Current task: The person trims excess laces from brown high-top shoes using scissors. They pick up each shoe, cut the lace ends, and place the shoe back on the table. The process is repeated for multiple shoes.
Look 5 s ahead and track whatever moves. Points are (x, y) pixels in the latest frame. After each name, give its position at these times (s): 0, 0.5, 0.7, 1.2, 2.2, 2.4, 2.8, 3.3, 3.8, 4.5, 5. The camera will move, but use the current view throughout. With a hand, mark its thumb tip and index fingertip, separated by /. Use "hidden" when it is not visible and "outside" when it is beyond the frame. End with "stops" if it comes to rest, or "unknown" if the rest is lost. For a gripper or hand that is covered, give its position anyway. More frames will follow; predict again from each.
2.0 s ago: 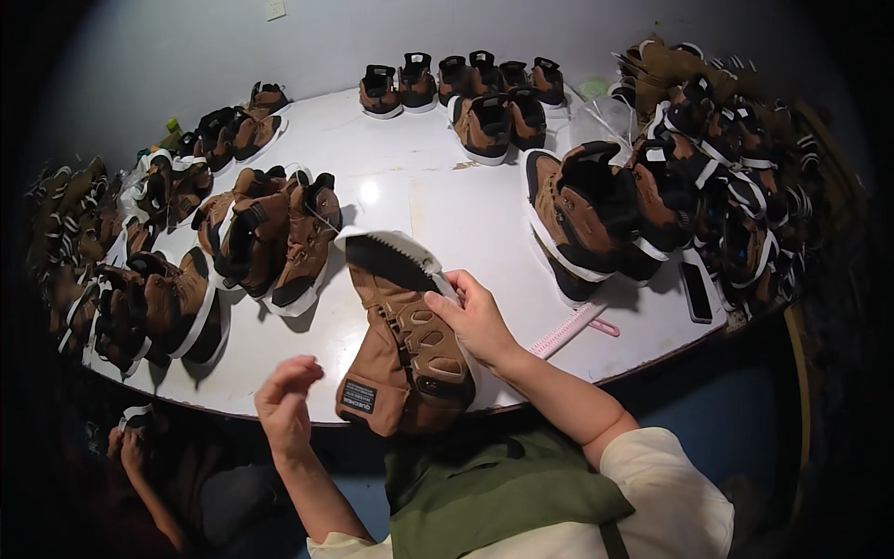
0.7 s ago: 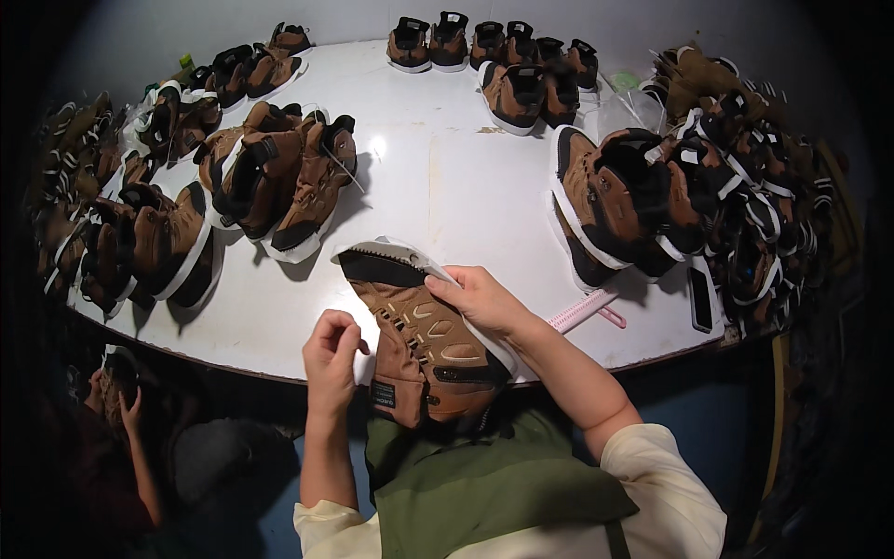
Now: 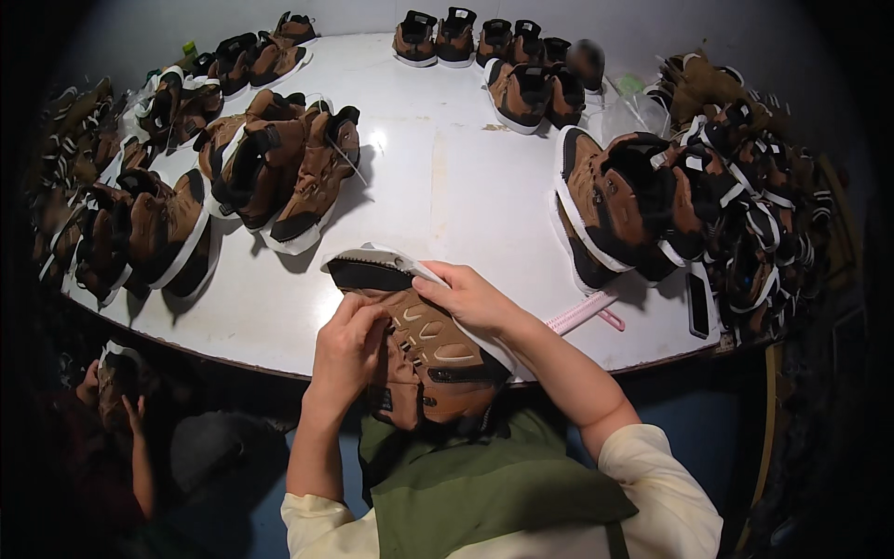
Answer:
brown high-top shoe: (423, 342) (418, 349) (418, 348) (420, 352) (418, 351) (419, 347) (417, 347) (404, 358) stops
pink thread snips: (609, 319) (609, 319) (609, 319) (609, 319) (657, 335) (670, 319) (454, 296) (377, 318) stops
left hand: (382, 322)/(383, 311) (362, 319)/(359, 318) (361, 317)/(360, 318) (357, 327)/(356, 315) (355, 327)/(353, 321) (360, 330)/(358, 320) (366, 328)/(361, 319) (365, 324)/(360, 319) stops
right hand: (413, 282)/(399, 279) (389, 290)/(404, 269) (427, 297)/(435, 262) (603, 335)/(605, 322) (659, 337)/(661, 342) (674, 314)/(672, 310) (477, 307)/(459, 293) (401, 325)/(397, 305) (405, 325)/(392, 307) (403, 322)/(391, 305) (403, 322)/(401, 316)

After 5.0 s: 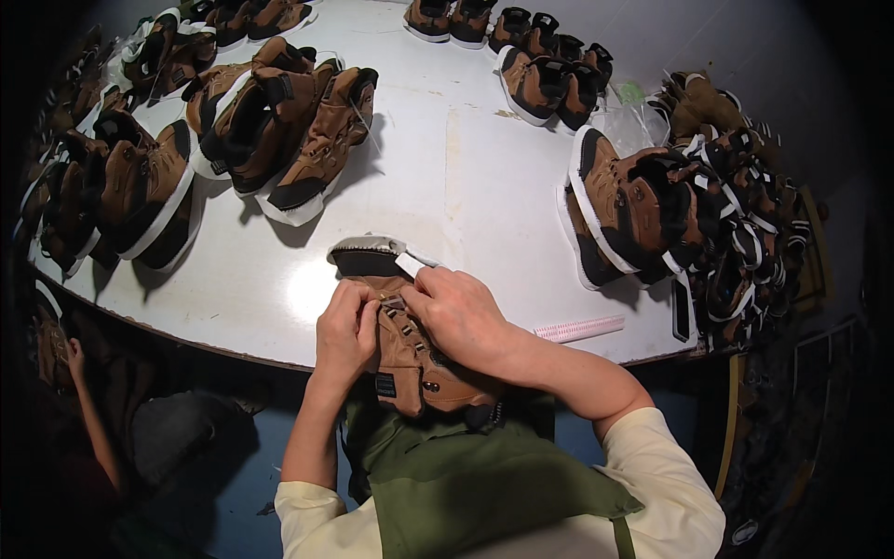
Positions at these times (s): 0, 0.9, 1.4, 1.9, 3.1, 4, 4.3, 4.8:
brown high-top shoe: (413, 345) (437, 337) (438, 337) (434, 331) (453, 304) (444, 305) (447, 311) (464, 305)
pink thread snips: (395, 300) (406, 225) (406, 225) (493, 239) (552, 245) stops
long pink and white comb-like strip: (578, 330) (578, 330) (578, 330) (578, 330) (589, 314) (636, 308) stops
left hand: (372, 302)/(369, 301) (365, 264)/(365, 254) (388, 246)/(385, 242) (331, 345)/(325, 348) (377, 357)/(378, 316) (374, 375)/(380, 356) (389, 375)/(379, 368) (372, 316)/(381, 270)
right hand: (421, 309)/(419, 302) (401, 253)/(401, 240) (398, 245)/(399, 244) (480, 250)/(475, 256) (616, 323)/(612, 308) (486, 258)/(468, 281) (504, 258)/(470, 273) (530, 259)/(495, 267)

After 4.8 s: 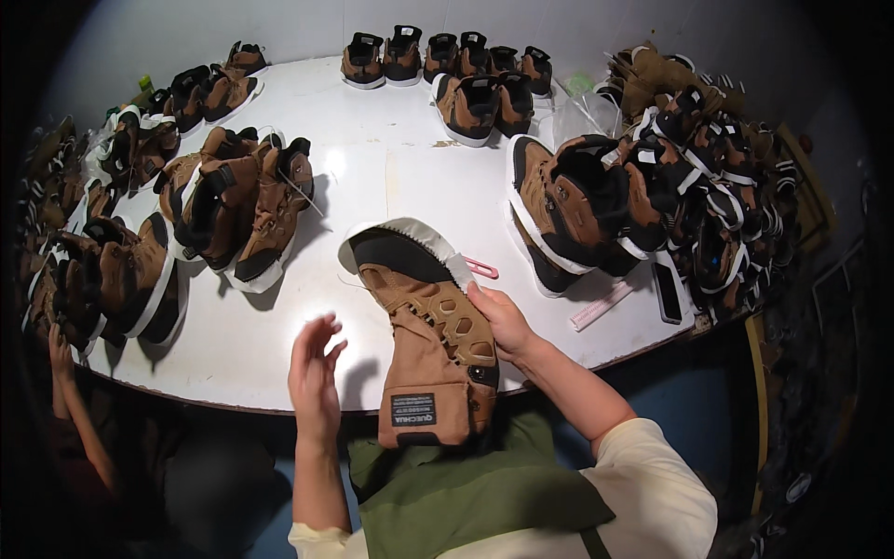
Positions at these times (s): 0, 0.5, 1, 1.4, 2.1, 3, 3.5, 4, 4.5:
brown high-top shoe: (426, 335) (436, 333) (426, 337) (419, 334) (425, 337) (422, 336) (419, 337) (414, 336) (430, 309)
left hand: (315, 359)/(327, 319) (376, 284)/(382, 276) (367, 284)/(366, 288) (358, 277)/(362, 278) (352, 381)/(364, 368) (367, 394)/(385, 371) (368, 395)/(382, 368) (374, 406)/(388, 363) (370, 322)/(386, 289)
right hand: (470, 283)/(440, 296) (483, 297)/(450, 304) (497, 298)/(462, 298) (476, 288)/(444, 291) (472, 286)/(441, 292) (461, 289)/(429, 297) (461, 327)/(450, 320) (468, 337)/(470, 344) (484, 301)/(483, 307)

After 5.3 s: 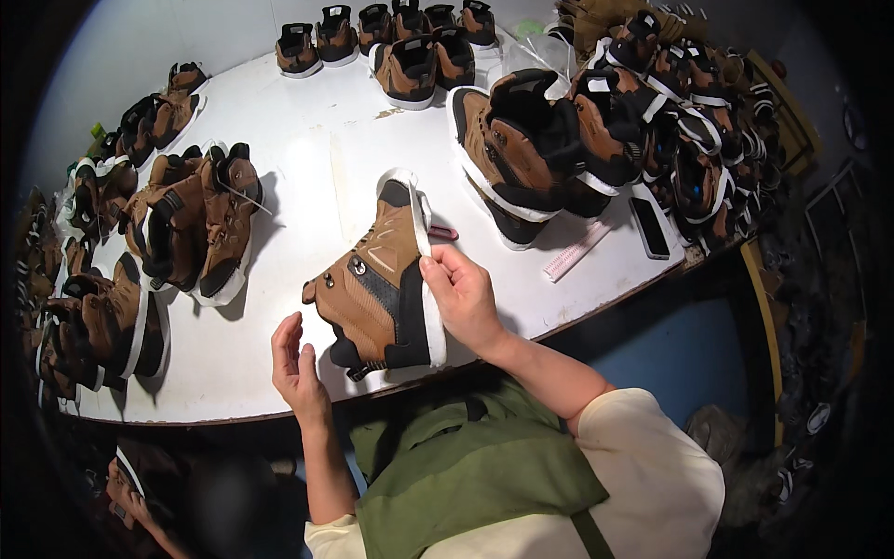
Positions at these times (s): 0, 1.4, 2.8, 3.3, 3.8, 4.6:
brown high-top shoe: (384, 286) (398, 300) (427, 298) (430, 302) (424, 305) (410, 312)
left hand: (308, 345)/(295, 316) (322, 271)/(337, 261) (354, 297)/(373, 283) (348, 302)/(372, 285) (351, 298)/(359, 288) (367, 306)/(361, 303)
right hand: (424, 262)/(419, 269) (411, 238)/(402, 245) (438, 238)/(398, 254) (436, 240)/(403, 256) (431, 243)/(393, 261) (421, 246)/(399, 261)

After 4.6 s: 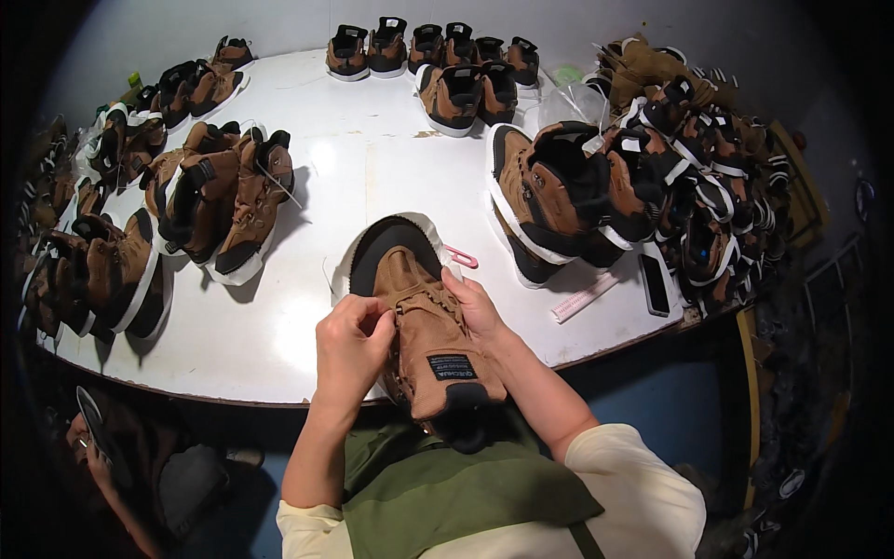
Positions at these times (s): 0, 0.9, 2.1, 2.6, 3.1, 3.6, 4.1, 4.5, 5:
brown high-top shoe: (423, 328) (411, 330) (398, 332) stops
pink thread snips: (462, 257) (462, 257) (447, 251) (445, 239) (371, 284) (368, 296) stops
left hand: (387, 314)/(380, 311) (373, 323)/(368, 317) (352, 313)/(354, 316) (351, 312)/(355, 313) stops
right hand: (443, 268)/(419, 278) (439, 272)/(417, 281) (446, 269)/(448, 249) (440, 240)/(441, 248) (378, 295)/(368, 278) (381, 300)/(369, 285) (381, 302)/(379, 289) (378, 301)/(375, 288) (385, 300)/(384, 288)

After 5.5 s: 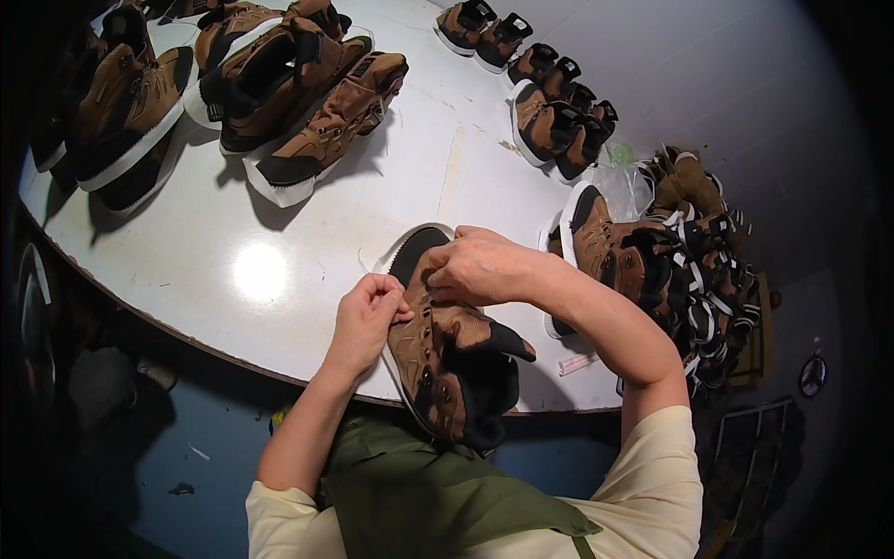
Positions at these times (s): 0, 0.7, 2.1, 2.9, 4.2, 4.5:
pink thread snips: (432, 293) (511, 249) (527, 274) (508, 263) (462, 277) (462, 275)
left hand: (399, 289)/(402, 288) (345, 409)/(348, 412) (420, 302)/(411, 311) (424, 307)/(420, 309) stops
right hand: (444, 298)/(450, 287) (514, 247)/(501, 255) (475, 279)/(474, 260) (507, 270)/(512, 258) (467, 293)/(450, 275) (466, 295)/(453, 277)

